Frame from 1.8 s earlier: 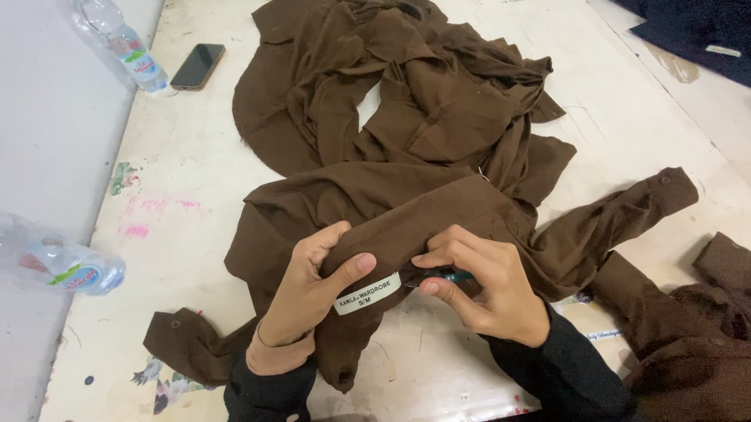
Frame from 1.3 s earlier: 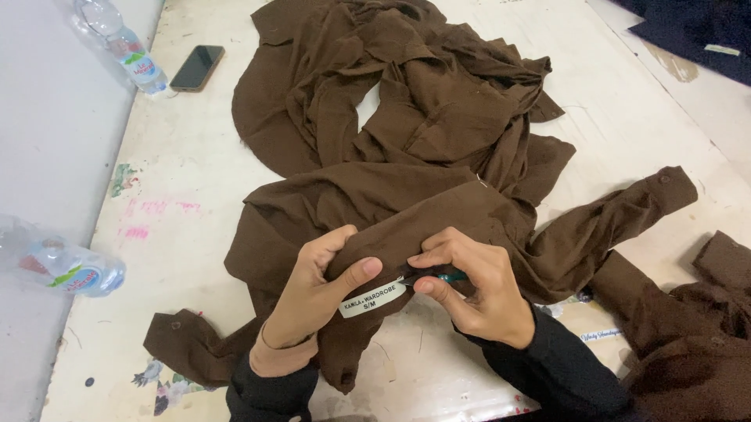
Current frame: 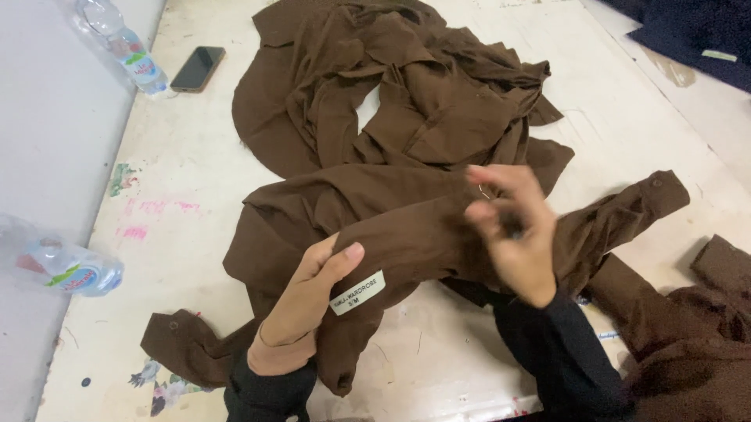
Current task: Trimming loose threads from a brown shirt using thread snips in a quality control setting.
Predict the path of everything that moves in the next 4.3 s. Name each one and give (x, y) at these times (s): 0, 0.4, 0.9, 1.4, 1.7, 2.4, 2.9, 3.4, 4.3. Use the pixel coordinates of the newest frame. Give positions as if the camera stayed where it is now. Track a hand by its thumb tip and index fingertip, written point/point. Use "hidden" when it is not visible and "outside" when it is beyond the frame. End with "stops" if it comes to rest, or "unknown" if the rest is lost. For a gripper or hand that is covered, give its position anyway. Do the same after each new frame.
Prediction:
black and teal thread snips: (507, 220) (443, 298) (442, 312) (483, 237) (472, 245) (511, 246) (486, 262) (530, 241) (465, 277)
left hand: (365, 249)/(390, 237) (372, 242)/(391, 244) (356, 228)/(374, 232) (321, 236)/(312, 217) (399, 249)/(401, 264) (412, 274)/(359, 302) (392, 261)/(342, 292) (373, 239)/(338, 279) (372, 255)/(331, 294)
right hand: (463, 206)/(466, 176) (409, 284)/(403, 257) (436, 323)/(416, 280) (436, 244)/(440, 244) (428, 260)/(432, 262) (467, 237)/(463, 222) (456, 270)/(440, 244) (472, 227)/(470, 203) (448, 310)/(454, 258)

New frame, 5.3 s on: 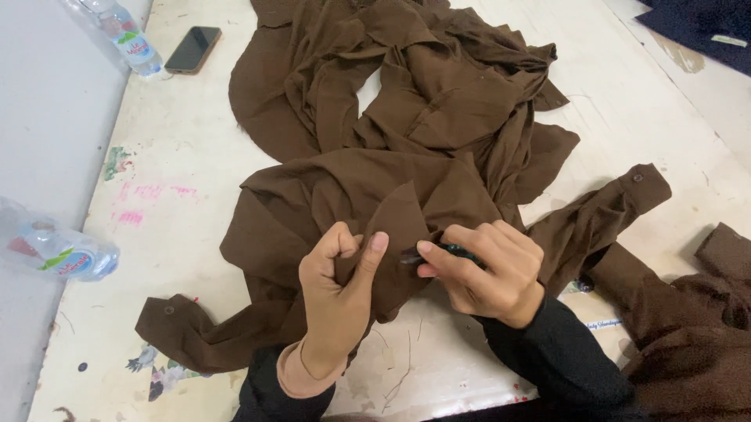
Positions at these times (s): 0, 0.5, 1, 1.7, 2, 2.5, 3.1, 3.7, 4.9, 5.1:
black and teal thread snips: (441, 253) (460, 257) (537, 246) (487, 247) (509, 237) (487, 248) (473, 340) (463, 265) (505, 279) (591, 269)
left hand: (380, 236)/(338, 276) (373, 237)/(338, 273) (351, 214)/(327, 246) (378, 222)/(362, 173) (391, 254)/(396, 247) (387, 246)/(395, 240) (407, 263)/(412, 267) (382, 262)/(389, 258) (427, 270)/(421, 270) (375, 229)/(376, 237)
right hand: (424, 265)/(423, 244) (434, 275)/(435, 257) (493, 241)/(490, 217) (442, 241)/(440, 243) (468, 210)/(460, 193) (448, 247)/(444, 202) (447, 291)/(434, 278) (441, 278)/(461, 249) (478, 266)/(455, 275) (544, 235)/(538, 262)

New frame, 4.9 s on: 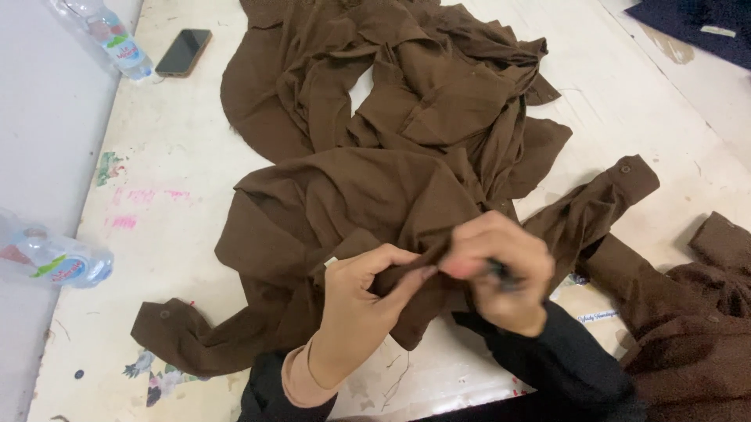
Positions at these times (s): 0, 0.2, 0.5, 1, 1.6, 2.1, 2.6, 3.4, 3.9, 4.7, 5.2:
brown shirt with white label: (373, 223) (374, 224) (374, 231) (374, 230) (374, 233) (394, 239) (422, 225) (377, 253) (360, 280) (419, 240) (423, 250)
black and teal thread snips: (502, 274) (587, 262) (520, 291) (527, 239) (495, 234) (679, 166) (638, 127) (439, 372) (457, 333) (590, 275) (591, 278)
left hand: (425, 268)/(419, 268) (371, 228)/(373, 235) (347, 227)/(342, 203) (345, 226)/(364, 201) (346, 229)/(369, 209) (373, 224)/(361, 235) (375, 274)/(348, 273) (155, 215)/(222, 200) (160, 108)/(167, 106) (233, 357)/(195, 308) (305, 381)/(301, 377)
right hand: (474, 262)/(452, 272) (539, 229)/(535, 257) (462, 258)/(464, 240) (485, 252)/(486, 219) (471, 238)/(472, 207) (653, 129)/(646, 149) (616, 110)/(635, 94) outside/(422, 384) (434, 350)/(429, 335) (585, 269)/(577, 258) (593, 280)/(573, 262)

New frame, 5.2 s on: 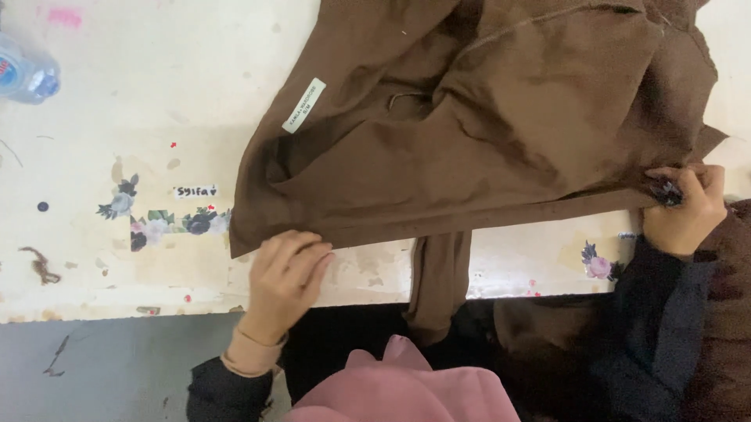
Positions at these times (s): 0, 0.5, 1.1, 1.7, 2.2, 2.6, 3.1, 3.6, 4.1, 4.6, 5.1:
brown shirt with white label: (487, 123) (490, 122) (492, 121) (519, 118) (512, 116) (511, 116) (514, 110) (520, 92) (510, 69) (506, 51) (494, 63)
black and teal thread snips: (665, 191) (679, 197) (695, 188) (472, 263) (490, 295) (561, 327) (464, 255) (517, 198) (495, 191) (469, 175) (478, 168)
left hand: (328, 253)/(324, 248) (329, 235)/(338, 244) (304, 221)/(313, 228) (411, 259)/(417, 247) (407, 255)/(399, 282) (401, 251)/(399, 273) (414, 255)/(410, 258) (363, 205)/(359, 204) (388, 182)/(378, 206) (399, 178)/(409, 174) (402, 187)/(397, 195)
right hand: (664, 194)/(652, 169) (653, 190)/(650, 171) (668, 171)/(667, 178) (436, 269)/(427, 232) (433, 277)/(440, 249) (538, 305)/(531, 315) (435, 272)/(428, 234) (476, 190)/(476, 207) (446, 174)/(449, 141) (429, 153)/(423, 149) (433, 168)/(435, 181)

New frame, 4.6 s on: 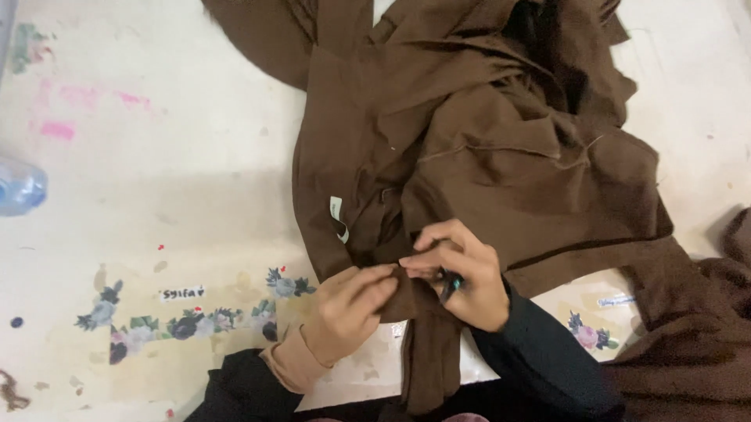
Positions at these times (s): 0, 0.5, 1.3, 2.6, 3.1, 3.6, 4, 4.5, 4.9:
brown shirt with white label: (469, 170) (460, 182) (469, 176) (398, 234) (369, 203) (386, 191) (371, 173) (384, 213) (302, 257)
black and teal thread snips: (449, 284) (457, 276) (459, 281) (570, 260) (582, 250) (599, 254) (590, 250) (673, 280) outside
left hand: (382, 284)/(391, 280) (387, 301)/(382, 308) (374, 284)/(369, 276) (319, 312)/(302, 259) (236, 222)/(204, 176) (410, 256)/(448, 241) (382, 183)/(371, 161) (662, 319)/(622, 240) (611, 262)/(567, 262)
right hand: (410, 262)/(403, 261) (415, 277)/(418, 288) (420, 289)/(428, 301) (553, 278)/(546, 248) (558, 251)/(570, 242) (576, 247)/(588, 235) (574, 255)/(575, 237) (613, 271)/(606, 259) (708, 190)/(671, 192)

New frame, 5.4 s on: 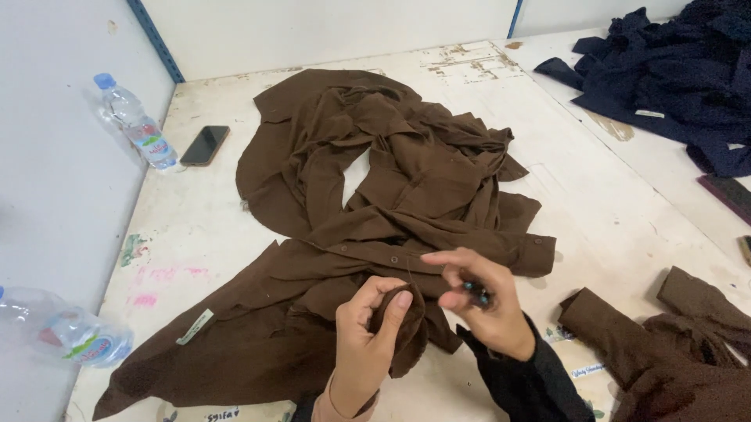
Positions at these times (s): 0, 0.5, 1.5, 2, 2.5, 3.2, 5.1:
brown shirt with white label: (293, 314) (306, 311) (305, 312) (305, 311) (312, 309) (359, 305) (372, 289)
black and teal thread snips: (475, 292) (489, 298) (460, 318) (457, 316) (502, 260) (622, 220) hidden
left hand: (407, 295)/(410, 293) (405, 305)/(404, 315) (409, 317)/(406, 322) (402, 300)/(391, 293) (424, 306)/(406, 322) (318, 293)/(307, 322) (186, 409)/(217, 346)
right hand: (440, 299)/(425, 261) (469, 314)/(453, 286) (428, 306)/(432, 296) (438, 320)/(438, 293) (468, 245)/(463, 259) (584, 197)/(577, 213) (680, 277)/(663, 272)

